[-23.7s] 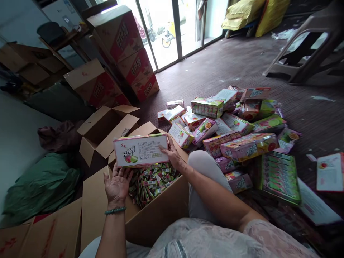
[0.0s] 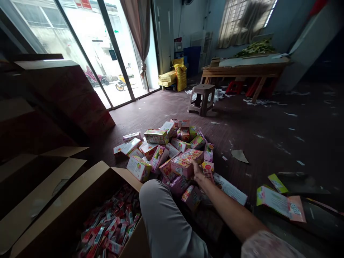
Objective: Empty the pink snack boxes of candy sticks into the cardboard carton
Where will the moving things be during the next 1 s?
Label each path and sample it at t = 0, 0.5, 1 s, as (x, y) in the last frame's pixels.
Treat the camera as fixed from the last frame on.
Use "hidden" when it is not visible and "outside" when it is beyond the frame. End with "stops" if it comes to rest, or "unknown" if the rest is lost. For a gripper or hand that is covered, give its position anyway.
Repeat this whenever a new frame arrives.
pink and yellow grapefruit snack box: hidden (98, 215) outside

